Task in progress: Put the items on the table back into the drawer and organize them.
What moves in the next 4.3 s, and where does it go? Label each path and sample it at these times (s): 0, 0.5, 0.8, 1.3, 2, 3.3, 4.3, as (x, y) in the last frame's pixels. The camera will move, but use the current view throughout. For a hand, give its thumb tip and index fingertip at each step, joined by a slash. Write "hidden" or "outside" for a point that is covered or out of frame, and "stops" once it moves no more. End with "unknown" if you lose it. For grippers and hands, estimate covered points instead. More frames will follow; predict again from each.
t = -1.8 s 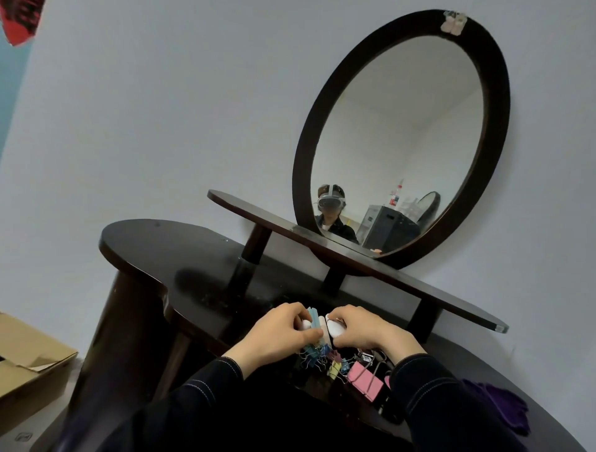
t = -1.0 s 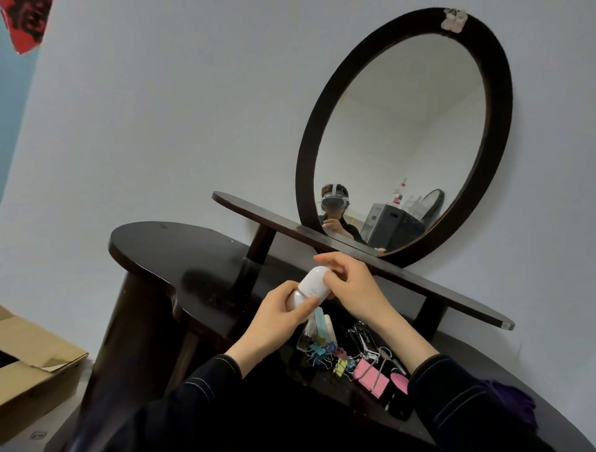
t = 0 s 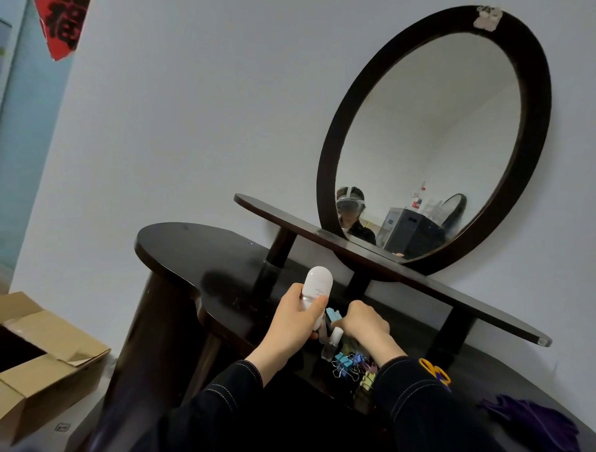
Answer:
white capsule-shaped bottle: (316, 296) (324, 343) outside outside outside outside outside
light blue pen: (335, 316) (372, 345) outside outside outside outside outside
pale teal pen: (330, 314) (366, 343) outside outside outside outside outside
left hand: (324, 294)/(317, 298) (331, 341)/(325, 335) outside outside outside outside outside
right hand: (333, 323)/(347, 319) (359, 338)/(364, 336) outside outside outside outside outside

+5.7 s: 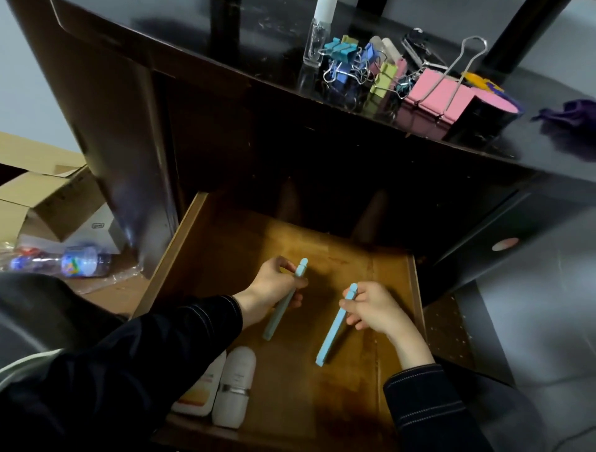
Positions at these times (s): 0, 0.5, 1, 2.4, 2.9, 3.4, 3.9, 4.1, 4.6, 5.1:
light blue pen: (336, 325) (360, 374) (376, 392) (376, 388) (376, 388) (376, 388) (376, 388) (376, 388) hidden hidden
pale teal pen: (285, 300) (292, 320) (302, 332) (329, 357) (363, 387) (368, 389) (367, 389) (368, 389) hidden hidden
left hand: (305, 281)/(297, 272) (312, 307)/(308, 290) (321, 316)/(317, 301) (331, 338)/(333, 328) (325, 328)/(330, 330) (326, 325)/(329, 330) (325, 315)/(327, 318) (330, 296)/(333, 302) (417, 139)/(431, 135) (376, 83)/(380, 26)
right hand: (341, 300)/(342, 295) (354, 349)/(350, 329) (370, 354)/(372, 332) (342, 311)/(342, 308) (370, 323)/(367, 334) (370, 326)/(363, 331) (365, 328)/(361, 329) (356, 314)/(360, 316) (531, 98)/(539, 94) (496, 69)/(498, 74)

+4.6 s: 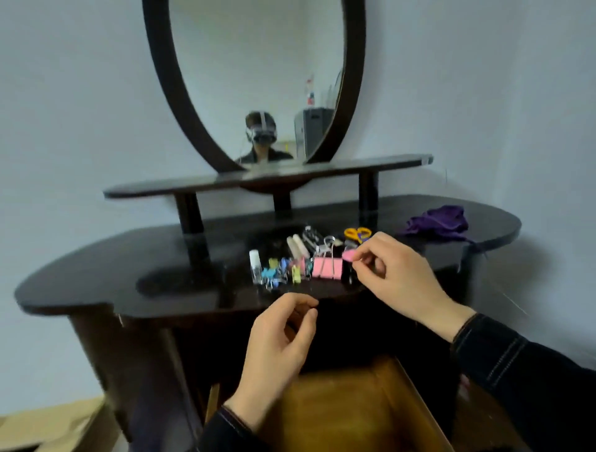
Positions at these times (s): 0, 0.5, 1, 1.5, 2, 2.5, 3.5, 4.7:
black and silver stapler: (314, 240) (314, 240) (313, 243) (324, 228) (242, 227) (230, 238) (239, 268) (346, 446)
blue scissors with orange handles: (357, 238) (357, 238) (357, 238) (357, 238) (357, 238) (362, 241) (398, 266) (371, 436)
left hand: (315, 312)/(319, 308) (294, 278)/(284, 253) (290, 275)/(282, 243) (283, 252)/(273, 238) (256, 234)/(249, 222) (239, 240)/(222, 233) (255, 262)/(260, 255) outside
right hand: (357, 266)/(358, 263) (342, 251)/(345, 252) (313, 237)/(319, 237) (318, 226)/(323, 226) (249, 218)/(252, 223) (362, 231)/(370, 247) (387, 246)/(381, 249) (369, 400)/(363, 394)

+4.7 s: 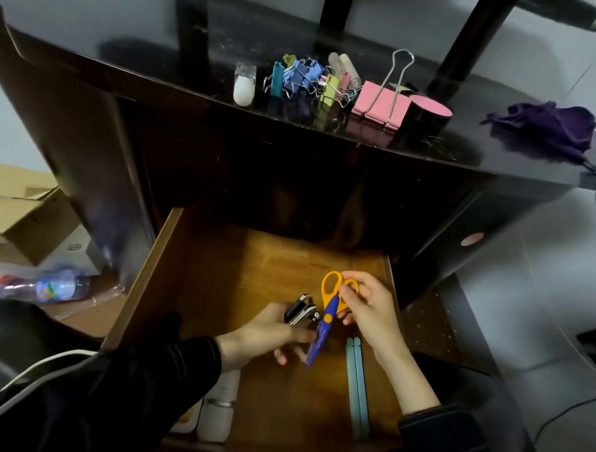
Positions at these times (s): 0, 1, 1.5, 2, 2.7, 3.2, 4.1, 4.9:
black and silver stapler: (300, 314) (277, 324) (278, 327) (295, 352) (305, 369) (303, 377) (331, 404) (332, 405)
blue scissors with orange handles: (329, 315) (339, 344) (339, 343) (339, 344) (341, 347) (341, 346) (340, 341) (340, 337)
left hand: (316, 335)/(312, 326) (293, 315)/(289, 318) (291, 316)/(285, 317) (302, 338)/(295, 323) (304, 353)/(305, 335) (299, 391)/(317, 333) (326, 431)/(325, 365) (327, 434)/(326, 364)
right hand: (343, 287)/(340, 279) (320, 319)/(334, 306) (325, 326)/(336, 305) (335, 357)/(328, 322) (340, 379)/(333, 312) (350, 380)/(337, 314) (347, 374)/(337, 317) (347, 380)/(336, 320)

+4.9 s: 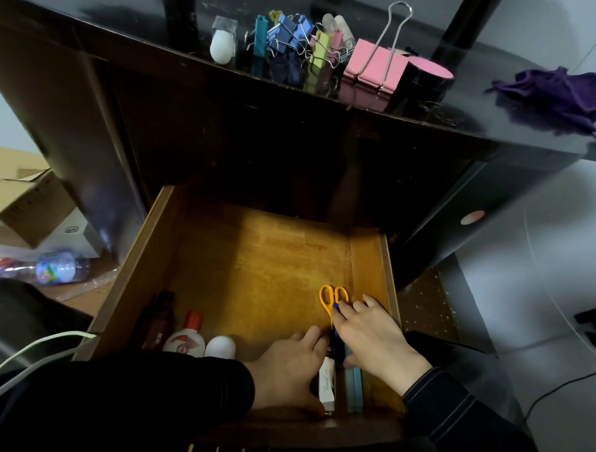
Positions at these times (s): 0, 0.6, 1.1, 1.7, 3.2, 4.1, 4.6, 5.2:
blue scissors with orange handles: (336, 316) (337, 315) (336, 317) (341, 342) stops
pale pink slim tube: (345, 31) (345, 31) (345, 31) (345, 31) hidden outside (332, 271) (304, 329)
gray-beige slim tube: (330, 25) (330, 25) (330, 25) (330, 25) hidden outside (312, 258) (277, 285)
left hand: (321, 408)/(322, 341) (323, 407)/(323, 340) (322, 398)/(327, 326) (363, 201)/(359, 201) (353, 26)/(340, 4) outside (324, 267)/(325, 262) (285, 284)/(288, 281)
right hand: (342, 357)/(332, 299) (351, 335)/(334, 299) (347, 330)/(326, 293) (442, 111)/(437, 76) (474, 9)/(467, 9) outside (345, 253)/(343, 237) (295, 301)/(296, 305)

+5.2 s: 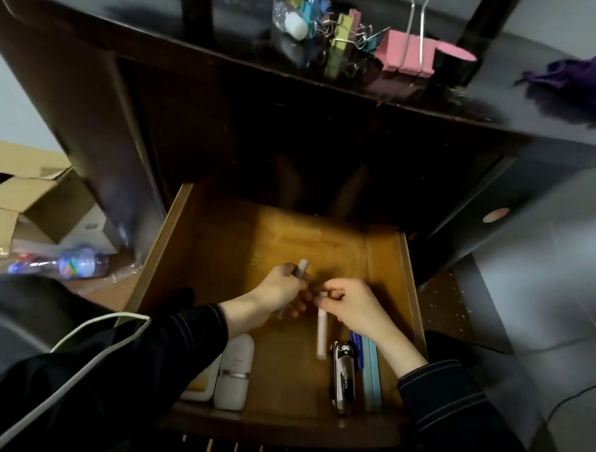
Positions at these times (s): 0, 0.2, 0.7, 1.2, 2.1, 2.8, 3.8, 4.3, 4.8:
pale pink slim tube: (322, 327) (325, 339) (327, 354) (326, 376) (326, 377) (326, 377) (326, 377) hidden hidden
gray-beige slim tube: (295, 282) (297, 282) (297, 285) (298, 285) (317, 315) (318, 353) (316, 377) hidden hidden
left hand: (303, 282)/(306, 279) (303, 283)/(307, 281) (305, 285)/(309, 282) (306, 284)/(309, 282) (319, 316)/(320, 291) (293, 305)/(299, 296) (295, 290)/(298, 293) (352, 97)/(365, 109) (463, 59)/outside
right hand: (313, 299)/(314, 303) (313, 313)/(319, 309) (316, 334)/(323, 319) (319, 359)/(320, 340) (322, 286)/(321, 280) (310, 321)/(319, 318) (314, 309)/(321, 317) (490, 37)/(476, 40) (491, 48)/(494, 35)

